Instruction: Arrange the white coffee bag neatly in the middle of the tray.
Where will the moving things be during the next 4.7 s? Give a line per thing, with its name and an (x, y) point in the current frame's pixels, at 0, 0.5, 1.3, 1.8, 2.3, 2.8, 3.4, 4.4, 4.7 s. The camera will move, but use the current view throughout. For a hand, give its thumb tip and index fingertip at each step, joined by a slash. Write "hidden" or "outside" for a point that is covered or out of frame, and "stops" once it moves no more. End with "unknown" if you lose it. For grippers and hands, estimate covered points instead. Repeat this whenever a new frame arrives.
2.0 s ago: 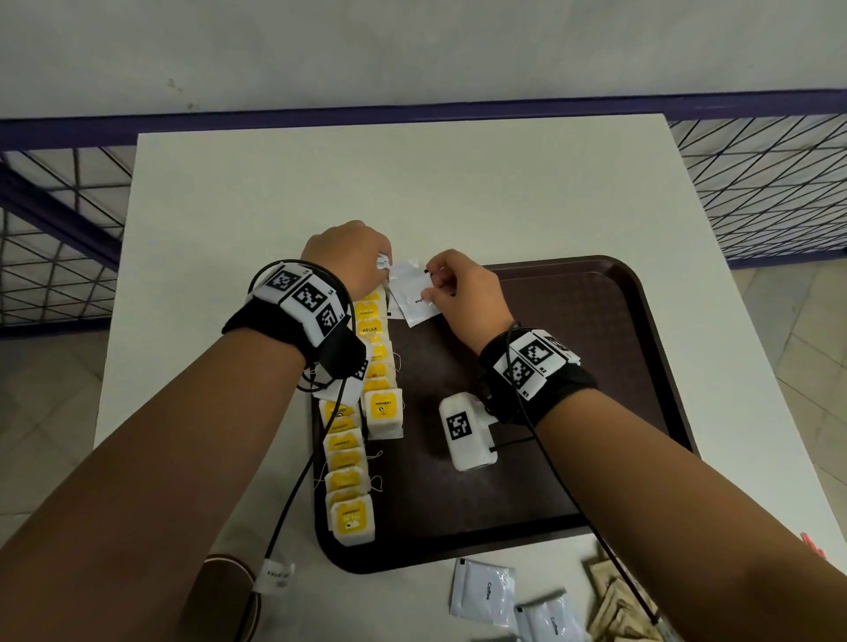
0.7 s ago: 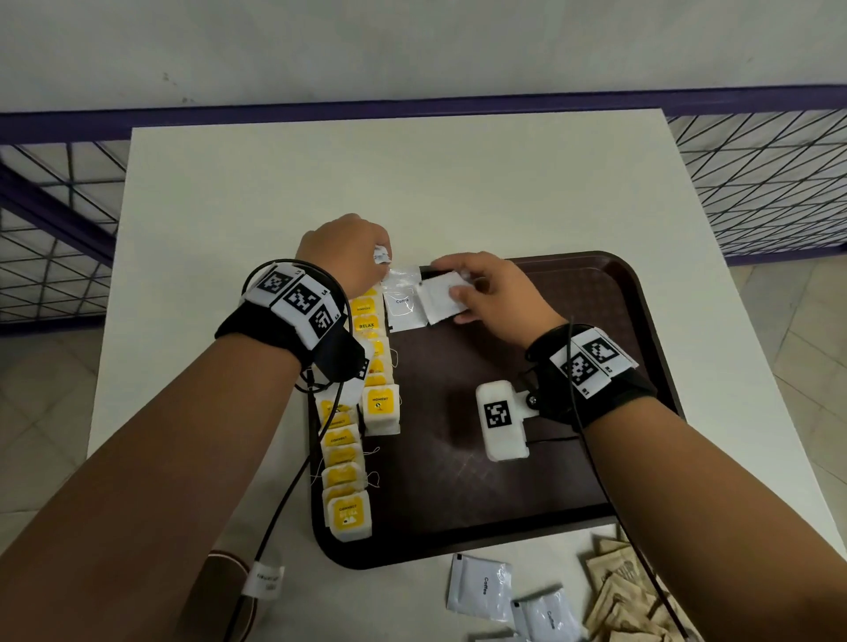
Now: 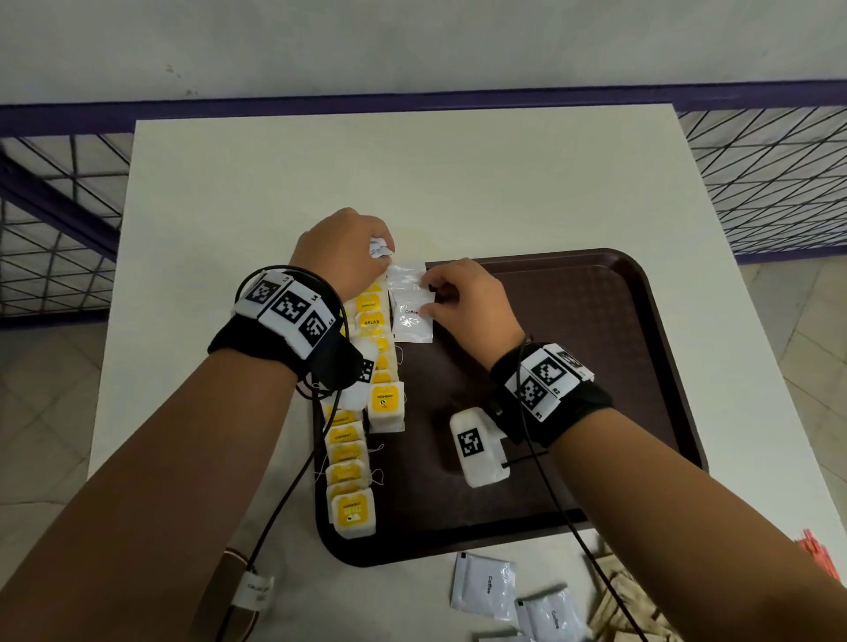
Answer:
white coffee sachet: (413, 316) (414, 322) (412, 325) hidden hidden hidden hidden (415, 339) (415, 339)
stack of white coffee sachets: (380, 248) (356, 253) (349, 258) (412, 324) (455, 365) (434, 350) (432, 366) (433, 399) (437, 404)
left hand: (383, 251)/(391, 250) (367, 254)/(376, 250) (362, 257)/(369, 252) (434, 298)/(442, 261) (408, 333)/(424, 328) (395, 323)/(411, 321) (390, 299)/(406, 308) (445, 464)/(434, 410) (453, 456)/(445, 406)
right hand: (425, 310)/(424, 281) (430, 304)/(423, 284) (426, 305)/(430, 290) (439, 312)/(414, 297) (454, 372)/(443, 342) (424, 350)/(426, 337) (430, 341)/(440, 317) (446, 395)/(444, 362) (445, 393)/(447, 366)

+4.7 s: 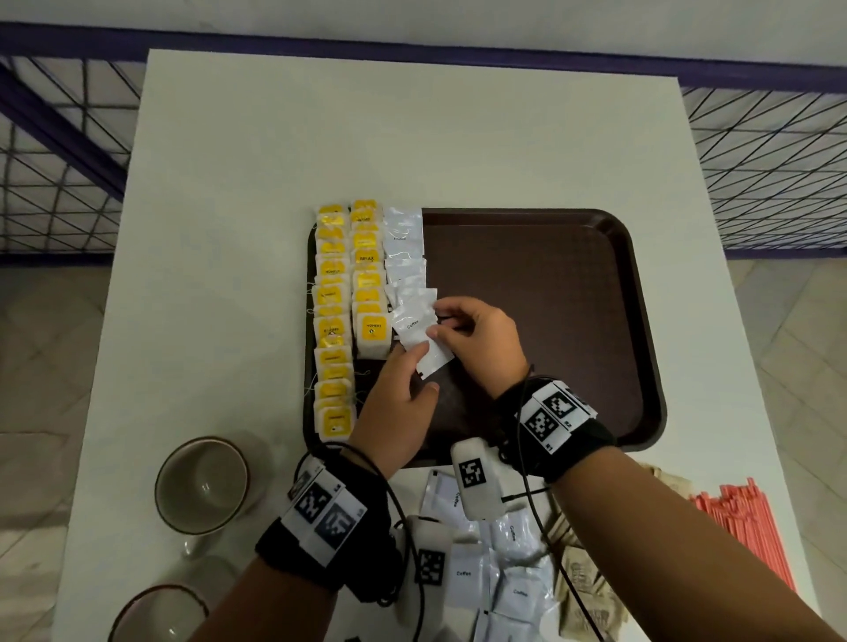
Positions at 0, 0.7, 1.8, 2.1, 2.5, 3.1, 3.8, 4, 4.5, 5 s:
stack of white coffee sachets: (422, 336) (428, 360) stops
left hand: (432, 381)/(430, 337) (419, 391)/(432, 357) (416, 383)/(431, 350) (416, 383)/(427, 350) (413, 385)/(424, 351) (414, 387)/(427, 353) (417, 394)/(429, 356) (417, 390)/(429, 354) (417, 390)/(434, 354) (423, 391)/(437, 355)
right hand: (430, 328)/(435, 304) (444, 334)/(445, 316) (419, 297)/(402, 278) (421, 307)/(403, 290) (398, 306)/(386, 263) (406, 323)/(392, 282) (436, 315)/(428, 293) (423, 291)/(429, 270) (430, 299)/(428, 292) (422, 293)/(428, 285)

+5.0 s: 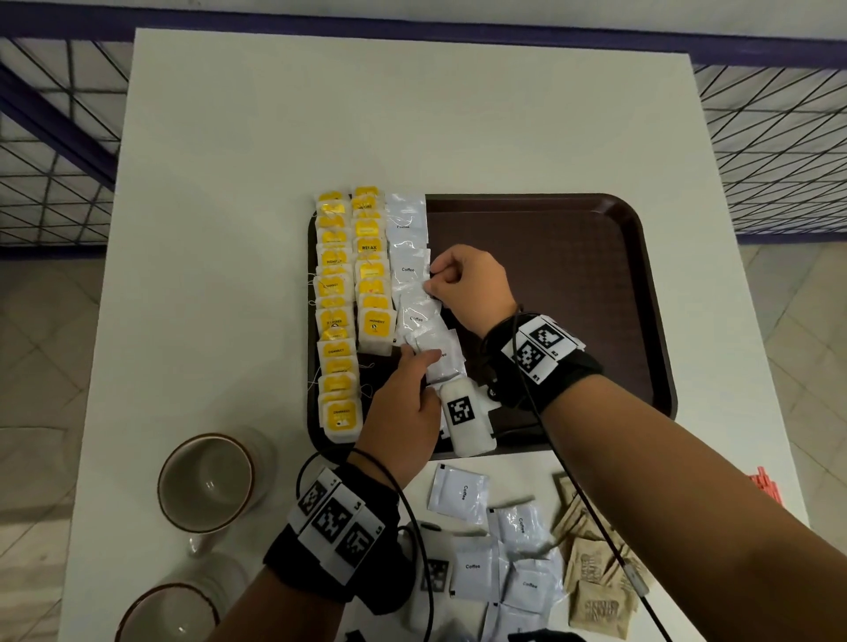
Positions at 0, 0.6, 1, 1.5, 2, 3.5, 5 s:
left hand: (430, 383)/(444, 346) (426, 383)/(438, 347) (416, 382)/(430, 347) (419, 386)/(433, 350) (418, 388)/(430, 351) (412, 399)/(424, 358) (416, 407)/(432, 356)
right hand: (427, 283)/(433, 274) (425, 254)/(433, 266) (431, 251)/(439, 260) (431, 299)/(435, 286) (450, 301)/(428, 294) (442, 367)/(442, 348) (449, 372)/(439, 349)

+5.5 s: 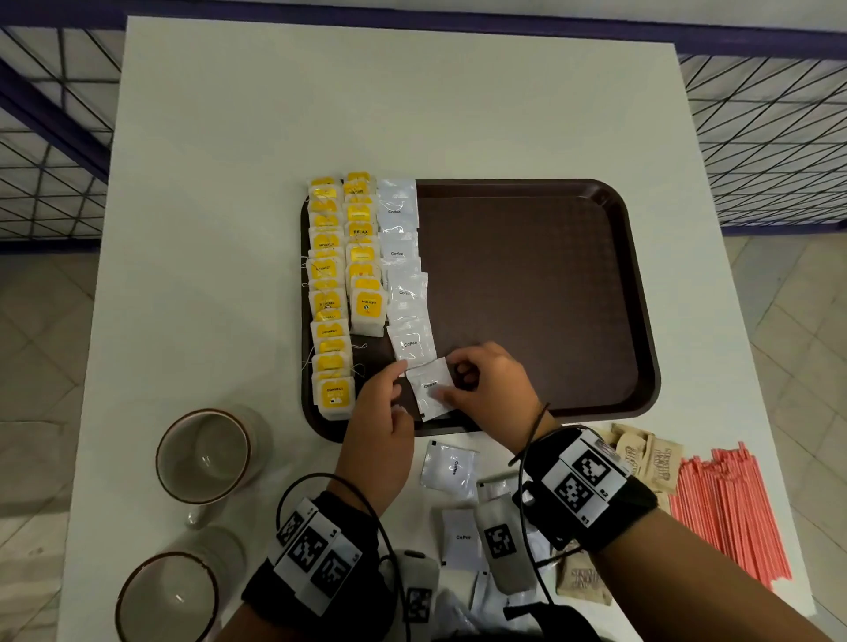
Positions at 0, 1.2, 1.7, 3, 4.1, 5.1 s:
left hand: (398, 406)/(411, 357) (393, 384)/(402, 335) (396, 376)/(406, 327) (386, 395)/(398, 346) unknown
right hand: (432, 390)/(446, 360) (443, 348)/(442, 322) (437, 313)/(423, 278) (455, 368)/(439, 345) unknown

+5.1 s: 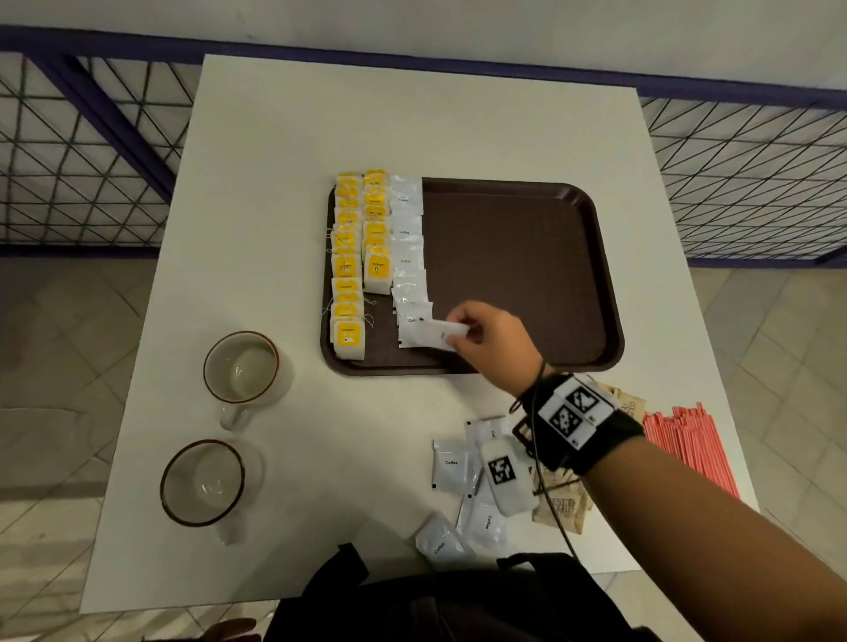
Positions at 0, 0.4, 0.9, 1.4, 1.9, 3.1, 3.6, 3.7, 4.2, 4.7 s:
fanned bunch of white coffee sachets: (484, 496) (484, 496) (484, 496) (484, 496) (484, 496) hidden (493, 444) (493, 444) (499, 478) (494, 472)

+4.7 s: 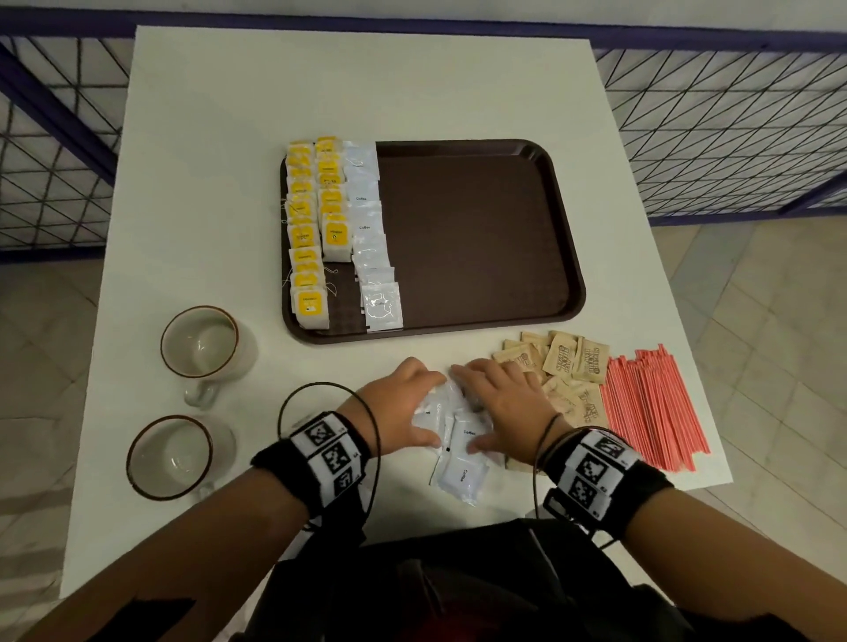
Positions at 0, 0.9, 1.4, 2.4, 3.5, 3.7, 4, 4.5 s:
small bunch of white coffee sachets: (434, 413) (361, 368) (341, 339) (322, 334) (353, 324) (352, 327) (353, 339) (368, 342)
fanned bunch of white coffee sachets: (467, 426) (426, 346) (419, 339) (452, 311) (453, 316) (446, 312) (436, 314) (431, 326)
left hand: (441, 438)/(443, 377) (368, 373)/(356, 353) (360, 321)/(368, 304) (321, 299)/(339, 278) (382, 334)/(377, 278) (372, 321)/(369, 292) (357, 285)/(364, 300) (401, 328)/(395, 313)
right hand: (465, 449)/(454, 365) (406, 361)/(408, 339) (401, 342)/(402, 327) (447, 302)/(444, 290) (450, 311)/(430, 284) (442, 309)/(436, 283) (437, 306)/(435, 285) (428, 318)/(422, 298)

